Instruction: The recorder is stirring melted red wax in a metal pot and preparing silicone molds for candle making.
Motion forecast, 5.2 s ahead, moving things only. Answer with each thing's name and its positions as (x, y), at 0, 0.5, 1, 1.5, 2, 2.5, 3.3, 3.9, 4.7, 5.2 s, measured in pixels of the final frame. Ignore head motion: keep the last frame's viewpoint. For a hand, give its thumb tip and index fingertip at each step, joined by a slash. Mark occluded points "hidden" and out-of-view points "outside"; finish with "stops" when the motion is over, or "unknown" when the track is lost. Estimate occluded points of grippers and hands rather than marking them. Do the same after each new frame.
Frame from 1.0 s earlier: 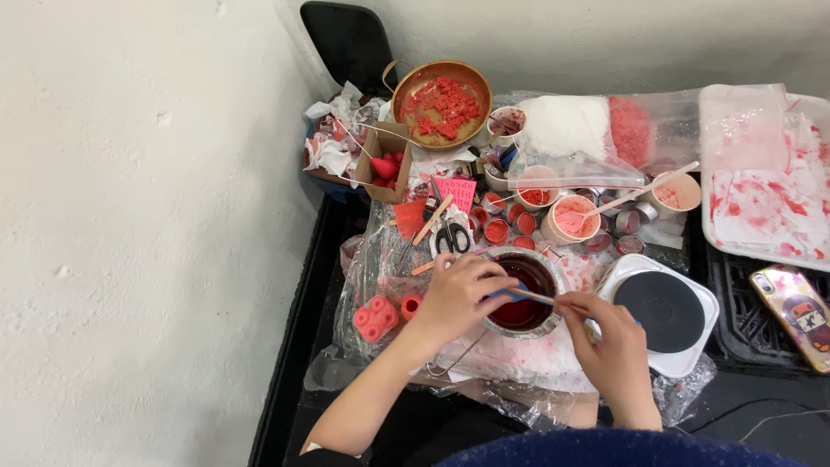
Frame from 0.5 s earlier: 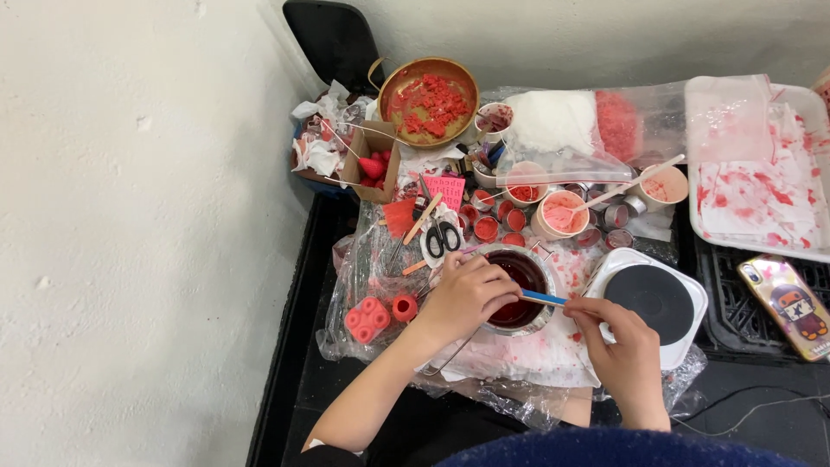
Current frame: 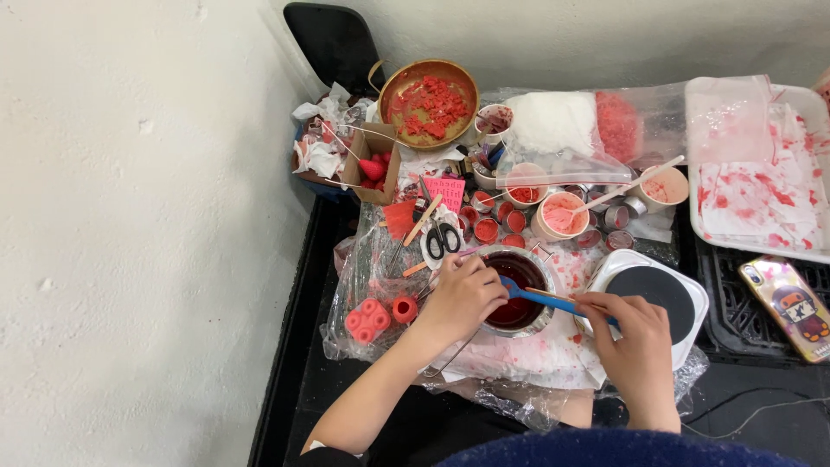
blue silicone spatula: (555, 301) (545, 298) (531, 294) (537, 296) (550, 286) (565, 300) (559, 312) (553, 312) (560, 287) (570, 286)
wooden craft stick: (534, 292) (529, 294) (510, 286) (449, 264) (398, 246) stops
red single-cavity silicone mold: (405, 309) (405, 309) (405, 309) (405, 309) (405, 309) (406, 297) (476, 282) (492, 275) (489, 270) (498, 276)
left hand: (503, 304)/(501, 297) (496, 302)/(492, 297) (479, 293)/(486, 283) (398, 258)/(400, 252) (397, 286)/(384, 262) (413, 314)/(403, 281) (477, 302)/(473, 266) (482, 289)/(493, 259) (490, 291)/(489, 253) (491, 292)/(498, 260)
right hand: (583, 311)/(581, 298) (572, 311)/(571, 301) (544, 306)/(544, 295) (570, 328)/(585, 292) (581, 293)/(577, 281) (584, 298)/(580, 301) (590, 305)/(583, 313) (580, 309)/(572, 316) (581, 288)/(630, 271) (512, 294)/(523, 269)

